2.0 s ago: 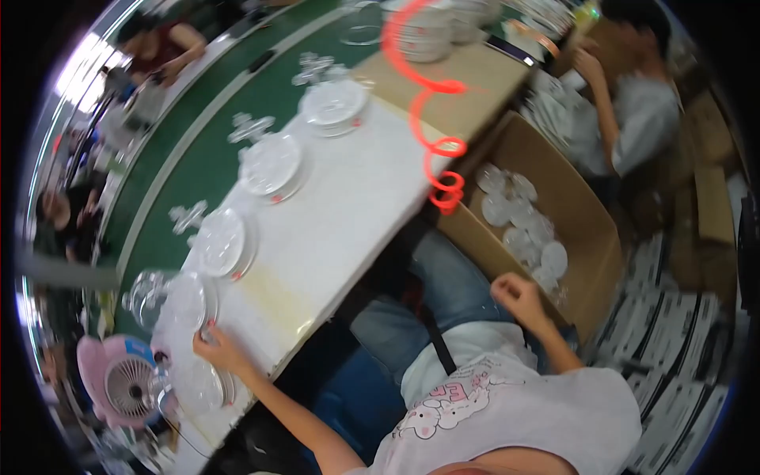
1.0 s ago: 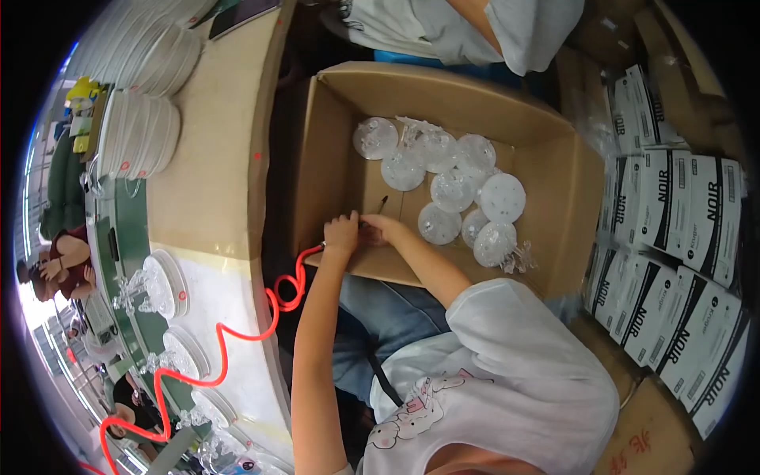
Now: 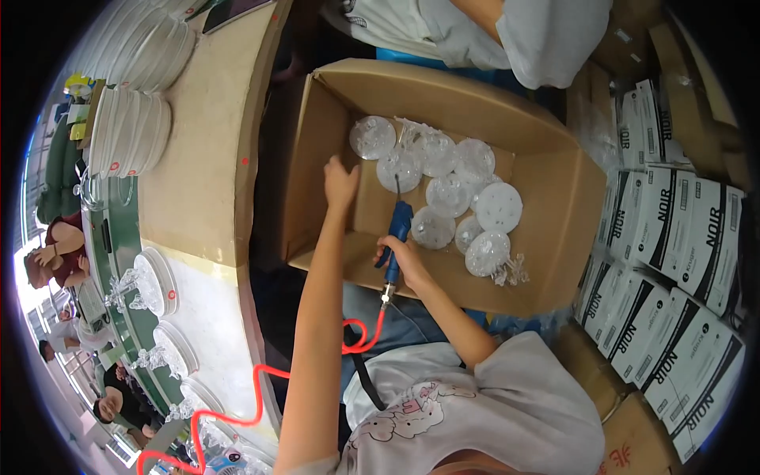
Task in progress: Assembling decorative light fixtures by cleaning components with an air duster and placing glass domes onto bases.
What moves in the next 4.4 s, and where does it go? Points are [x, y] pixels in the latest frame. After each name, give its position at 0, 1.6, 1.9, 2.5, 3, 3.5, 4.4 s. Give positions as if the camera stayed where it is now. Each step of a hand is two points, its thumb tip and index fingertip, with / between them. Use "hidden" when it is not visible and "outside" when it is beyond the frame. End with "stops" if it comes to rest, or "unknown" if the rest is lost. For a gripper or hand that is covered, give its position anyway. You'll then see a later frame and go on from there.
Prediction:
blue air duster gun: [399, 228] [361, 196] [411, 153] [278, 295] [271, 363] [286, 375] [460, 357]
clear cross ornament on disc: [373, 137] [605, 360] outside [222, 419] [212, 395] [217, 387] [290, 348]
left hand: [357, 167]/[337, 155] [551, 340]/[577, 345] [326, 468]/[318, 474] [224, 400]/[205, 395] [224, 365]/[201, 385] [239, 371]/[197, 369] [318, 337]/[264, 324]
right hand: [384, 237]/[381, 246] [343, 199]/[342, 205] [384, 165]/[383, 158] [313, 326]/[310, 309] [304, 385]/[307, 376] [315, 398]/[315, 390] [469, 395]/[466, 371]

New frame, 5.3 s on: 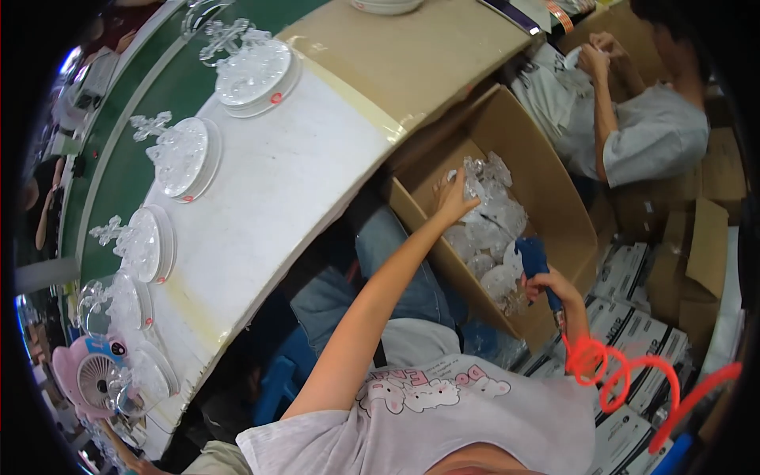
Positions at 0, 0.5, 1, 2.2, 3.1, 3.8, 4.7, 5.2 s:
blue air duster gun: [533, 259] [541, 263] [532, 261] [531, 269] [457, 212] [419, 171] hidden hidden
clear cross ornament on disc: [468, 185] [471, 188] [468, 187] [472, 189] [356, 155] [301, 150] stops
clear glass dome with knob: [209, 19] [209, 19] [209, 19] [209, 19] [209, 19] [209, 19] [183, 77] [111, 70]
left hand: [479, 200]/[462, 167] [481, 206]/[466, 170] [478, 206]/[464, 171] [479, 203]/[464, 170] [376, 160]/[335, 112] [176, 226]/[149, 200] [201, 284]/[179, 276] [199, 282]/[168, 277]
right hand: [532, 281]/[526, 282] [541, 277]/[536, 279] [531, 281]/[527, 283] [529, 286]/[519, 286] [479, 194]/[462, 205] [454, 210]/[454, 209] [143, 69]/[152, 42] unknown

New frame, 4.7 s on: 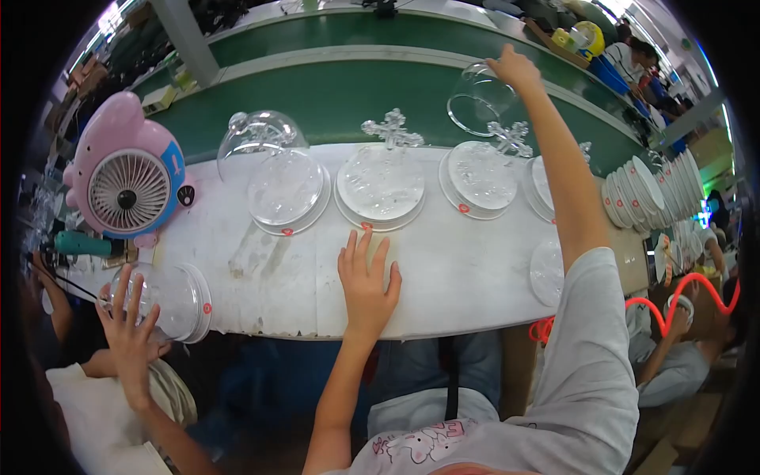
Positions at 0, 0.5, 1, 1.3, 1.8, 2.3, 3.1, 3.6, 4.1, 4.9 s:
clear glass dome with knob: [482, 99] [485, 30] [412, 114] [397, 145] [388, 155] [385, 152] [387, 159] [384, 151] [371, 203] [188, 269]
white lamp base with crystal cross: [380, 186] [380, 186] [380, 186] [380, 186] [380, 186] [380, 186] [380, 186] [383, 187] [372, 232] [219, 282]
left hand: [393, 266]/[388, 240] [392, 262]/[374, 227] [393, 262]/[377, 229] [393, 262]/[378, 231] [395, 263]/[380, 232] [395, 264]/[379, 232] [391, 264]/[373, 231] [383, 224]/[332, 181] [378, 273]/[325, 229] [242, 307]/[193, 301]
right hand: [489, 61]/[507, 53] outside [428, 48]/[438, 41] [403, 86]/[414, 74] [391, 107]/[396, 96] [390, 105]/[388, 94] [394, 109]/[392, 95] [446, 100]/[443, 88] [431, 214]/[411, 202] [328, 217]/[344, 186]

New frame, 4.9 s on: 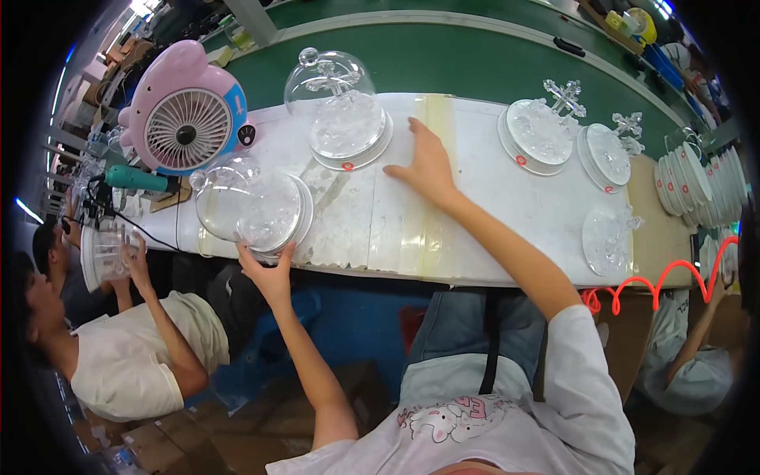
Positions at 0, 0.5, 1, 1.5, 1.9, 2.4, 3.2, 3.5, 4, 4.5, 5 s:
blue air duster gun: hidden hidden [561, 309] [561, 309] [561, 309] [560, 310] [558, 312] [576, 338] [624, 379] [593, 389] [583, 363]
clear cross ornament on disc: hidden hidden [599, 334] [599, 334] [591, 337] [603, 347] [545, 356] [497, 319] [538, 298] [590, 306] [562, 308]
left hand: [292, 244]/[243, 237] [287, 257]/[245, 256] [547, 334]/[561, 326] [534, 343]/[540, 339] [558, 352]/[563, 348] [603, 306]/[599, 316] [551, 317]/[540, 335] [495, 279]/[493, 295] [537, 267]/[539, 277] [603, 288]/[599, 294] [578, 296]/[572, 300]
right hand: [385, 160]/[401, 132] [342, 174]/[347, 141] [577, 361]/[570, 359] [574, 339]/[580, 337] [591, 347]/[592, 347] [593, 368]/[591, 366] [556, 316]/[556, 312] [570, 341]/[569, 331] [613, 370]/[613, 358] [579, 381]/[578, 372] [568, 361]/[563, 352]

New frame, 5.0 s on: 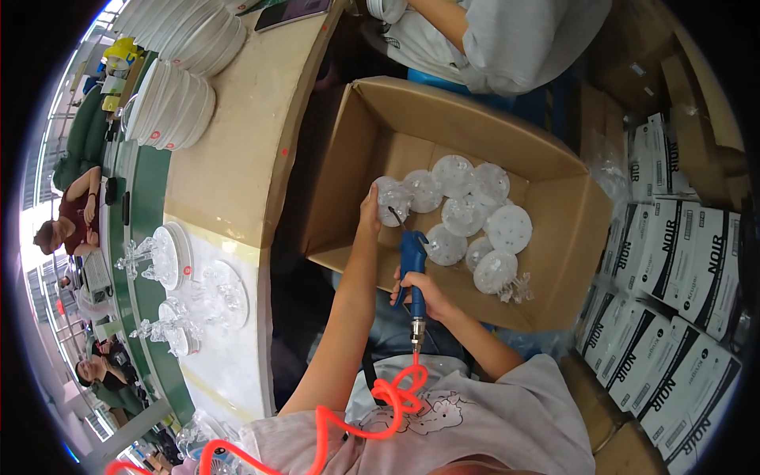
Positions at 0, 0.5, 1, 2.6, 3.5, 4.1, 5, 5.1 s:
blue air duster gun: [413, 258] [429, 248] [419, 251] [450, 263] [549, 310] [534, 296] [537, 298] [540, 294]
clear cross ornament on disc: [389, 201] [380, 199] [381, 201] [213, 207] stops
clear cross ornament on disc: [495, 272] [495, 272] [495, 272] [495, 272] [495, 272] [495, 270] [477, 240] [464, 212]
left hand: [374, 182]/[384, 182] [366, 185]/[372, 185] [370, 187]/[373, 188] [187, 233]/[179, 245] [492, 253]/[483, 248] [488, 272]/[488, 247] [464, 237]/[461, 212] [449, 210]/[440, 190]
right hand: [404, 279]/[395, 276] [422, 269]/[414, 268] [419, 275]/[411, 272] [446, 285]/[435, 285] [531, 329]/[524, 317] [519, 317]/[509, 304] stops

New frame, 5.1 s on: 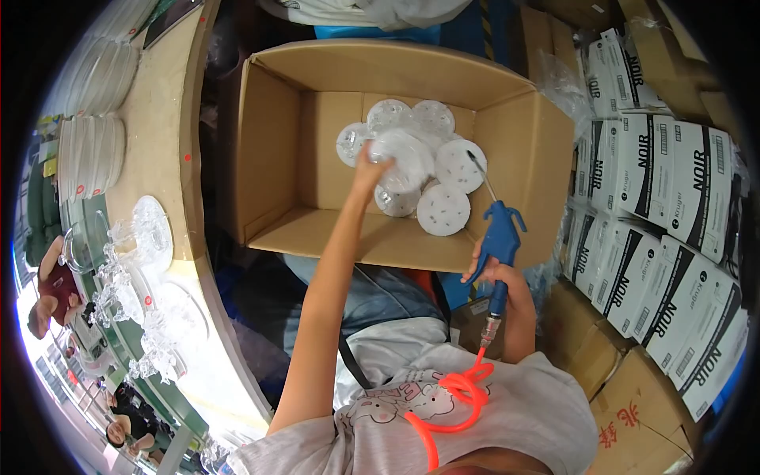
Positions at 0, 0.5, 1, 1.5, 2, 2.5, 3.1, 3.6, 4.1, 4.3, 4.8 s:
blue air duster gun: [500, 237] [362, 216] [366, 214] [383, 207] [374, 220] [382, 219] [374, 218] [383, 215] [390, 210] [421, 226] [416, 229]
clear cross ornament on disc: [400, 160] [322, 163] [333, 167] [331, 168] [324, 170] [326, 168] [325, 169] [320, 170] [322, 167] [302, 163] [136, 149]
left hand: [386, 161]/[374, 142] [321, 163]/[303, 160] [331, 165]/[320, 161] [330, 166]/[325, 163] [326, 168]/[318, 164] [328, 166]/[323, 163] [326, 167]/[319, 168] [322, 170]/[315, 169] [326, 161]/[319, 163] [304, 163]/[290, 168] [136, 144]/[140, 144]
right hand: [480, 270]/[467, 251] [366, 236]/[365, 236] [370, 236]/[373, 236] [386, 230]/[384, 229] [384, 242]/[383, 240] [389, 238]/[387, 238] [386, 242]/[382, 239] [393, 238]/[389, 236] [400, 237]/[394, 234] [426, 255]/[414, 249] [421, 258]/[409, 251]

